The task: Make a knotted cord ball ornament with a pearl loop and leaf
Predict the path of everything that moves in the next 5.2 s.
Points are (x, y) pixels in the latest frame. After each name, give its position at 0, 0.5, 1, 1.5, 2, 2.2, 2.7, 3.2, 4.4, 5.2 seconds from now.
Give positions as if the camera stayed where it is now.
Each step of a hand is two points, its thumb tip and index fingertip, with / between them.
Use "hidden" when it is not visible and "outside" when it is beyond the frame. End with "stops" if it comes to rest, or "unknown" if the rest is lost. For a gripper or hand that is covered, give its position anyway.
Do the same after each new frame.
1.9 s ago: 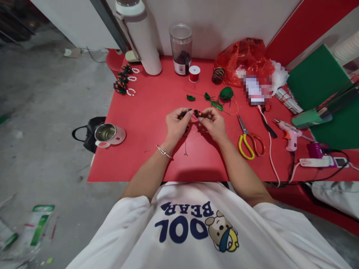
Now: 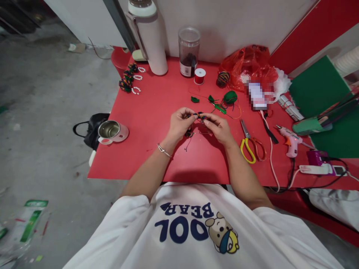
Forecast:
left hand: (199, 115)/(195, 115) (202, 120)/(198, 117) (200, 120)/(198, 116) (201, 118)/(196, 115) (200, 118)/(195, 114) (203, 119)/(198, 115) (204, 118)/(198, 118) (205, 123)/(200, 118) (205, 117)/(202, 121) (201, 111)/(198, 119)
right hand: (202, 120)/(198, 116) (202, 122)/(201, 121) (201, 122)/(204, 114) (201, 120)/(203, 113) (204, 119)/(202, 116) (202, 120)/(202, 115) (203, 117)/(202, 118) (205, 114)/(205, 118) (205, 114)/(206, 117) (203, 116)/(203, 114)

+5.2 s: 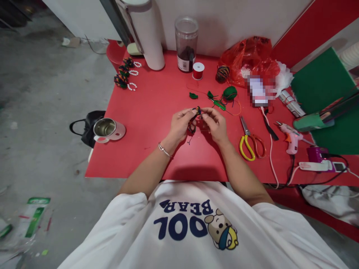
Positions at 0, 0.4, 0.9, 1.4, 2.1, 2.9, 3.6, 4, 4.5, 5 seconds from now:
left hand: (199, 108)/(196, 116) (201, 111)/(201, 113) (202, 114)/(197, 117) (202, 111)/(197, 116) (202, 112)/(200, 116) (198, 117)/(197, 116) (199, 111)/(193, 117) (203, 113)/(198, 117) (202, 114)/(198, 118) (195, 109)/(196, 114)

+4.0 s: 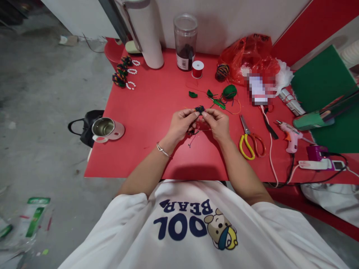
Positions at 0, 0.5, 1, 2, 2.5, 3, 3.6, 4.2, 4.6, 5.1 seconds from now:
multicolored knotted cord ball: (198, 114) (200, 114) (197, 119) (196, 120) (196, 118) (195, 119) (193, 118) (186, 119) (187, 118) (187, 116)
left hand: (203, 112)/(198, 116) (202, 113)/(197, 117) (195, 108)/(196, 113) (196, 116)/(194, 117) (197, 116)/(195, 119) (197, 119)/(197, 118) (192, 114)/(189, 110) (185, 116)/(184, 110) (184, 114)/(183, 109) (183, 112)/(183, 107)
right hand: (201, 112)/(201, 112) (205, 110)/(205, 110) (202, 118)/(198, 115) (200, 116)/(197, 111) (197, 116)/(196, 115) (198, 116)/(195, 116) (194, 123)/(193, 121) (196, 121)/(194, 120) (205, 114)/(204, 115) (190, 127)/(189, 126)

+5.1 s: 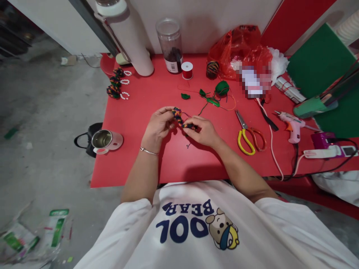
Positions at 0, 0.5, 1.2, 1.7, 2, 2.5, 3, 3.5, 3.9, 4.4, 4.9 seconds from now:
multicolored knotted cord ball: (180, 118) (187, 123) (189, 122) (185, 123) (183, 121) (181, 116) (182, 119) (182, 119) (181, 117) (185, 113) (187, 114)
left hand: (176, 115)/(175, 110) (188, 124)/(187, 120) (191, 127)/(191, 107) (187, 125)/(186, 117) (184, 124)/(183, 115) (182, 117)/(180, 109) (184, 120)/(183, 113) (185, 120)/(182, 113) (183, 116)/(180, 111) (185, 113)/(183, 109) (186, 117)/(184, 109)
right hand: (184, 129)/(183, 128) (192, 118)/(189, 115) (191, 116)/(191, 109) (217, 99)/(207, 96) (220, 96)/(220, 89) (186, 127)/(180, 114) (189, 118)/(187, 107) (189, 117)/(187, 114) (187, 119)/(184, 118) (185, 119)/(184, 120) (187, 117)/(190, 112)

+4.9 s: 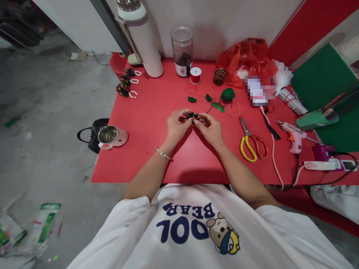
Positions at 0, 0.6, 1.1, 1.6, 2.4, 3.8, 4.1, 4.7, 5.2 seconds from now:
left hand: (191, 119)/(190, 112) (195, 117)/(193, 111) (195, 114)/(193, 112) (195, 120)/(194, 111) (195, 120)/(193, 112) (196, 122)/(195, 115) (196, 120)/(195, 115) (196, 124)/(197, 113) (196, 125)/(197, 114)
right hand: (193, 120)/(196, 115) (197, 115)/(197, 115) (197, 116)/(197, 115) (198, 118)/(198, 112) (199, 119)/(197, 114) (199, 120)/(196, 117) (200, 118)/(198, 116) (201, 118)/(197, 120) (198, 120)/(195, 121)

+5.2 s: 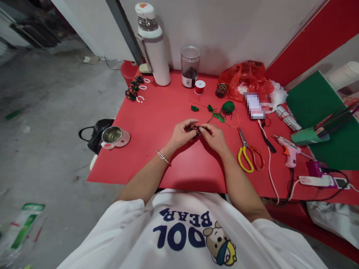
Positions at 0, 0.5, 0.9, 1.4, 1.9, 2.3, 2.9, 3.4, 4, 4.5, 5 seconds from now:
right hand: (200, 128)/(197, 129) (201, 127)/(199, 126) (199, 129)/(196, 132) (199, 127)/(198, 126) (198, 129)/(198, 124) (200, 129)/(198, 125) (199, 129)/(198, 129) (201, 128)/(199, 125) (203, 124)/(201, 122) (199, 130)/(200, 125) (201, 130)/(202, 124)

